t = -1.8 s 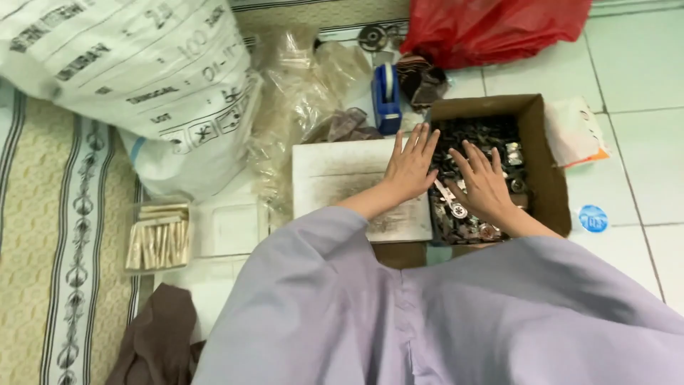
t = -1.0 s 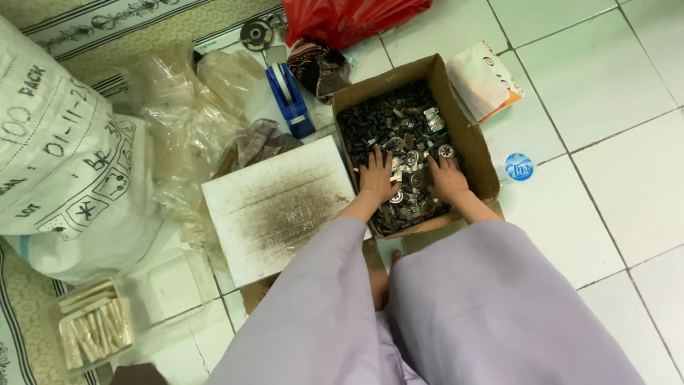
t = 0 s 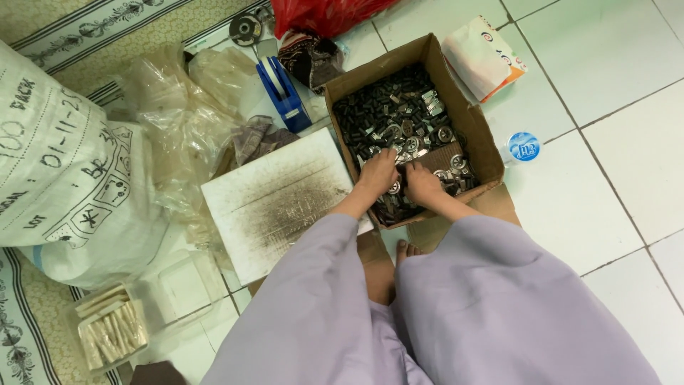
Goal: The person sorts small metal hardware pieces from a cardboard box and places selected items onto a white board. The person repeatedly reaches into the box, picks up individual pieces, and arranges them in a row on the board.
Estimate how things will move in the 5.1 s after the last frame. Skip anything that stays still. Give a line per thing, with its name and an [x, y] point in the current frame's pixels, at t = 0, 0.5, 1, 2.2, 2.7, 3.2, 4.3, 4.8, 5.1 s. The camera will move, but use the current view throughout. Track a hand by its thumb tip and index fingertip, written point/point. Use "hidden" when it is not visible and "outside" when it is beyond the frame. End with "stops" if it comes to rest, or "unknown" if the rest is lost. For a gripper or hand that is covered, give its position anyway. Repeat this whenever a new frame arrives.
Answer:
left hand: [394, 169]/[392, 158] [388, 179]/[395, 161] [383, 145]/[380, 144] [383, 166]/[381, 149] [384, 161]/[382, 147] [395, 179]/[391, 170] [386, 177]/[389, 159] [387, 180]/[390, 177] [395, 190]/[401, 167]
right hand: [406, 190]/[410, 170] [408, 188]/[410, 172] [425, 142]/[426, 136] [404, 171]/[399, 157] [424, 158]/[422, 146] [397, 208]/[397, 189] [406, 199]/[396, 170] [412, 186]/[405, 172] [411, 182]/[406, 167]

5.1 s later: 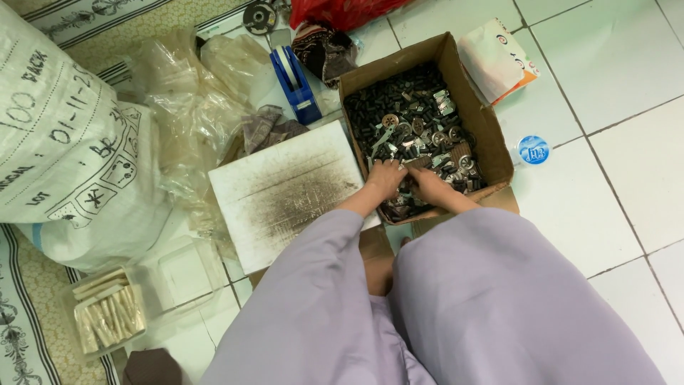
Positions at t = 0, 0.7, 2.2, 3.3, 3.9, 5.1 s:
small silver metal clip: hidden hidden [406, 148] [402, 140] [356, 146] [432, 130]
left hand: [396, 194]/[403, 171] [391, 179]/[395, 176] [405, 152]/[404, 151] [399, 138]/[399, 139] [352, 149]/[353, 145] [432, 138]/[426, 129]
right hand: [413, 187]/[408, 172] [414, 192]/[410, 183] [412, 151]/[413, 150] [416, 134]/[417, 132] [374, 149]/[372, 155] [438, 134]/[435, 129]

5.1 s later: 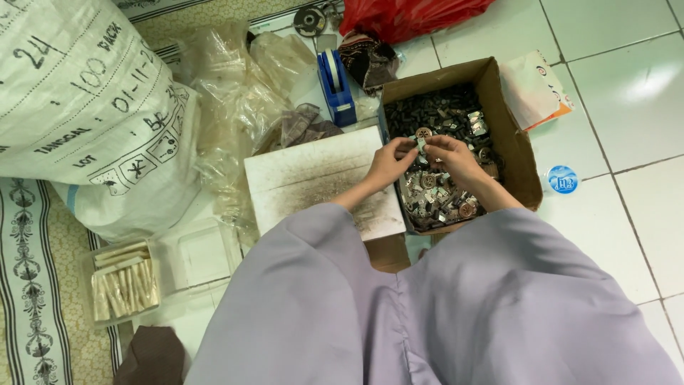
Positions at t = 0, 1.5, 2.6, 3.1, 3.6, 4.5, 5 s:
small silver metal clip: [420, 143] [296, 154] [288, 149] [291, 151] [290, 172] stops
left hand: [418, 150]/[414, 142] [304, 156]/[299, 157] [306, 159]/[307, 143] [307, 160]/[309, 142] [408, 159]/[413, 143] [405, 212]/[406, 208] [401, 208]/[408, 202]
right hand: [424, 147]/[422, 142] [323, 152]/[319, 149] [314, 154]/[314, 148] [315, 149]/[314, 140] [411, 129]/[418, 120] [432, 216]/[430, 201] [434, 220]/[432, 206]

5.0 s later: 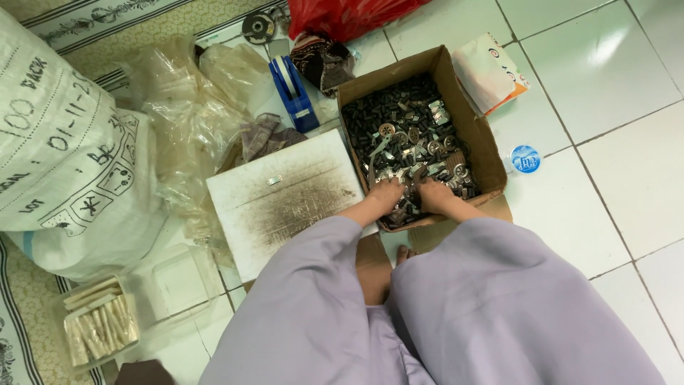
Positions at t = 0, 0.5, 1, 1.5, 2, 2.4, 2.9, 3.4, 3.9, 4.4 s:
small silver metal clip: [275, 180] [275, 180] [275, 180] [275, 180] [275, 180] [275, 180] [275, 180] [275, 180] [278, 171] [285, 169]
small silver metal clip: hidden hidden [404, 176] [409, 151] [403, 147] [363, 137] [313, 146] [320, 154] [320, 155] [314, 158]
left hand: [390, 198]/[396, 191] [393, 192]/[397, 191] [409, 192]/[402, 185] [403, 151]/[400, 152] [400, 148]/[400, 148] [360, 133]/[362, 136] [304, 145]/[307, 149] [295, 173]/[289, 156] stops
right hand: [424, 206]/[420, 192] [407, 210]/[409, 192] [404, 186]/[405, 187] [415, 150]/[418, 146] [403, 145]/[403, 142] [367, 136]/[364, 137] [311, 153]/[306, 145] [318, 158]/[315, 151] [317, 161]/[314, 153] [312, 159]/[309, 150]

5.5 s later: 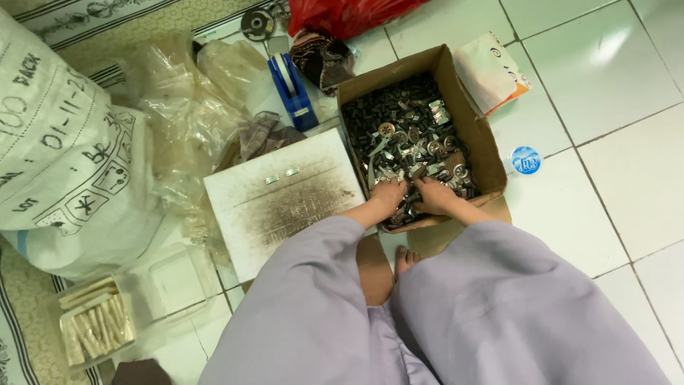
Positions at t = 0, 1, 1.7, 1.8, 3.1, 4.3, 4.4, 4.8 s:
small silver metal clip: hidden hidden hidden hidden [410, 162] [395, 136] [393, 135] [363, 129]
small silver metal clip: hidden hidden hidden hidden [416, 156] [398, 142] [396, 141] [365, 140]
left hand: [393, 206]/[398, 187] [402, 211]/[394, 203] [395, 191]/[401, 181] [396, 189]/[400, 183] [417, 177]/[412, 167] [393, 142]/[395, 134] [392, 141]/[392, 133] [359, 131]/[360, 131]
right hand: [413, 205]/[415, 185] [414, 197]/[415, 188] [406, 196]/[410, 184] [408, 197]/[409, 184] [406, 166]/[412, 157] [401, 136]/[400, 136] [398, 139]/[398, 136] [370, 140]/[371, 133]

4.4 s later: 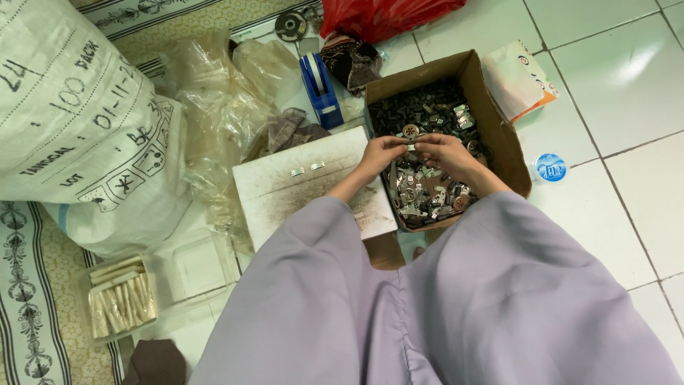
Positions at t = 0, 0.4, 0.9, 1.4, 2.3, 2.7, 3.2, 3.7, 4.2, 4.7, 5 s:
small silver metal clip: [409, 142] [380, 135] [342, 160] [338, 156] [323, 163] [323, 161] [326, 161] stops
small silver metal clip: [411, 148] [382, 145] [359, 154] [351, 152] [346, 156] [344, 155] hidden hidden hidden hidden hidden
left hand: [408, 148]/[409, 140] [376, 136]/[377, 136] [342, 163]/[334, 165] [337, 161]/[335, 153] [324, 166]/[321, 158] [324, 166]/[320, 156] [377, 164]/[375, 152] [421, 208]/[423, 192] [409, 211]/[410, 204] [421, 185]/[420, 176] [410, 212]/[407, 207]
right hand: [414, 145]/[414, 143] [387, 145]/[387, 138] [362, 157]/[359, 151] [353, 155]/[350, 150] [348, 160]/[348, 152] [345, 159]/[347, 150] [382, 143]/[384, 135] [441, 203]/[443, 178] [440, 209]/[437, 191] [441, 193]/[440, 189] [444, 190]/[440, 187]

